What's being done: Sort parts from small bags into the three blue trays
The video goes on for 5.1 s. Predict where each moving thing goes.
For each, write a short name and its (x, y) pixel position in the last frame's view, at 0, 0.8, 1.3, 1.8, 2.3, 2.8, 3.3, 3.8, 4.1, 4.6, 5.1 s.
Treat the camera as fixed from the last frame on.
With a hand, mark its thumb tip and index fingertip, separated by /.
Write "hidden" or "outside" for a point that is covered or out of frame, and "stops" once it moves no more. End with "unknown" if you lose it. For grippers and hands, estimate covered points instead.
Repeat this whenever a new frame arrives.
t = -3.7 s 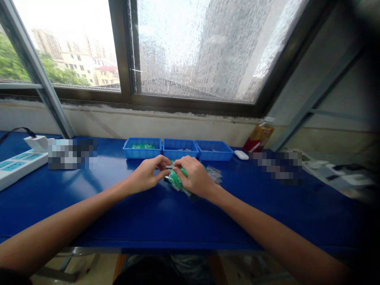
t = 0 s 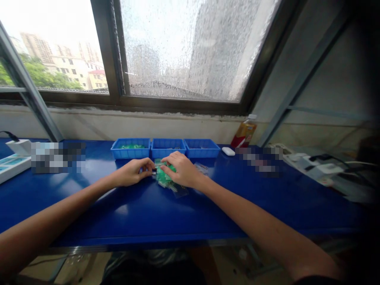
small white battery: (154, 170) (163, 159) (162, 159) (164, 154) hidden hidden hidden hidden hidden hidden hidden
small white battery: hidden hidden hidden hidden (153, 168) (160, 163) (160, 159) (161, 158) (165, 154) (178, 148) hidden
left hand: (152, 169)/(153, 167) (163, 161)/(163, 159) (163, 160)/(162, 158) (156, 152)/(156, 161) (154, 169)/(150, 169) (158, 159)/(155, 168) (158, 161)/(158, 164) (159, 161)/(159, 161) (158, 160)/(161, 156) (155, 162)/(157, 161) (154, 158)/(155, 156)
right hand: (161, 168)/(162, 164) (166, 157)/(167, 162) (165, 158)/(167, 164) (167, 156)/(168, 157) (180, 147)/(182, 146) (162, 165)/(162, 163) (162, 165)/(162, 160) (162, 162)/(163, 161) (169, 155)/(168, 155) (179, 148)/(179, 147) (168, 156)/(170, 155)

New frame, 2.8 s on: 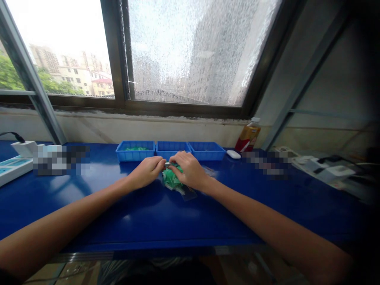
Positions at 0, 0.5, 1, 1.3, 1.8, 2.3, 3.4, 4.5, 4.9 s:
small white battery: (167, 164) (168, 161) (170, 159) (172, 155) (185, 150) hidden hidden hidden hidden
bag of green parts: hidden hidden hidden hidden (170, 164) (167, 162) (168, 154) (145, 146) hidden
left hand: (166, 160)/(163, 170) (167, 162)/(166, 165) (168, 162)/(167, 162) (166, 161)/(168, 157) (162, 164)/(163, 163) (160, 159)/(162, 158) (164, 156)/(162, 157) (143, 144)/(144, 141) (156, 171)/(156, 164)
right hand: (169, 167)/(170, 165) (170, 166)/(170, 161) (171, 163)/(170, 162) (177, 156)/(176, 156) (186, 150)/(186, 150) (176, 158)/(177, 157) (176, 161)/(171, 160) (170, 165)/(170, 160) (175, 165)/(174, 166)

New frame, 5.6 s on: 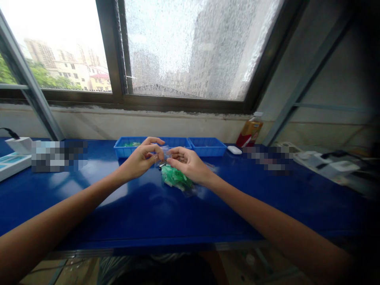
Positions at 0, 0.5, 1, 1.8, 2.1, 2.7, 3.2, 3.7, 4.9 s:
bag of green parts: hidden hidden hidden (170, 166) (168, 154) (165, 149) (169, 152) (136, 137) hidden
bag of green parts: hidden hidden hidden hidden hidden hidden hidden (171, 168) (170, 159)
left hand: (162, 155)/(163, 160) (167, 153)/(164, 160) (163, 157)/(167, 162) (166, 164)/(161, 166) (160, 156)/(162, 156) (164, 151)/(161, 152) (165, 150)/(167, 152) (139, 138)/(140, 137) (168, 166)/(169, 163)
right hand: (167, 159)/(167, 155) (178, 157)/(172, 161) (168, 159)/(167, 152) (184, 151)/(185, 152) (173, 150)/(175, 158) (174, 157)/(171, 160) (177, 155)/(169, 153) (183, 152)/(176, 148) (174, 150)/(172, 158)

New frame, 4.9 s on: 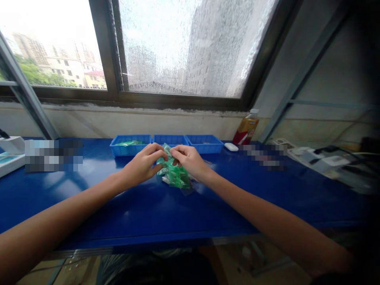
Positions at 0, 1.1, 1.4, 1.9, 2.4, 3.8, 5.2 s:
bag of green parts: (166, 157) (132, 141) hidden hidden hidden hidden hidden
bag of green parts: hidden (170, 167) (163, 165) (168, 146) (163, 143) (140, 139) hidden
left hand: (165, 164)/(166, 161) (162, 160)/(157, 158) (163, 166)/(158, 160) (158, 156)/(164, 155) (161, 148)/(158, 150) (136, 137)/(137, 142) (160, 150)/(160, 154)
right hand: (170, 148)/(169, 156) (183, 156)/(174, 155) (169, 164)/(169, 163) (171, 145)/(172, 151) (171, 153)/(167, 152) (173, 155)/(171, 153) (175, 154)/(165, 151)

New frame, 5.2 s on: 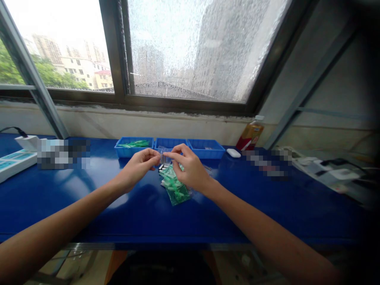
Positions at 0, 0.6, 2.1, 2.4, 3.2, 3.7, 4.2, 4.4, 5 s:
bag of green parts: (170, 174) (170, 174) (168, 160) (166, 160) (159, 155) (138, 143) hidden hidden hidden
left hand: (160, 156)/(160, 159) (161, 156)/(162, 165) (161, 162)/(165, 166) (162, 156)/(165, 164) (156, 148)/(157, 154) (155, 162)/(159, 155) (167, 159)/(167, 154) (166, 161)/(166, 160) (165, 157)/(165, 166)
right hand: (174, 160)/(164, 157) (173, 164)/(161, 162) (169, 162)/(168, 159) (179, 162)/(169, 163) (170, 162)/(163, 157) (179, 156)/(178, 153) (169, 166)/(168, 162) (168, 166)/(169, 165) (171, 159)/(173, 161)

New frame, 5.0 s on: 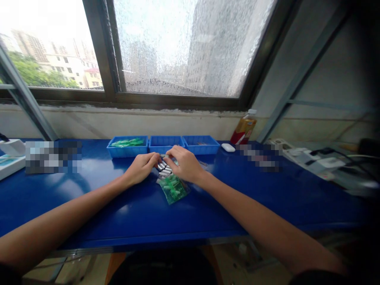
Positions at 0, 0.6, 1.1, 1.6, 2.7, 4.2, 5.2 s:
small white battery: (163, 156) (174, 146) hidden hidden hidden hidden hidden
small white battery: hidden (161, 166) (160, 163) (162, 161) (167, 150) hidden hidden
left hand: (159, 155)/(160, 164) (158, 164)/(158, 165) (159, 158)/(157, 163) (160, 162)/(162, 161) (161, 165)/(163, 163) (162, 157)/(164, 159) (161, 156)/(161, 161)
right hand: (166, 157)/(168, 158) (176, 147)/(178, 143) (162, 165)/(163, 162) (163, 160)/(166, 164) (170, 152)/(171, 152) (167, 155)/(169, 160) (164, 158)/(166, 157)

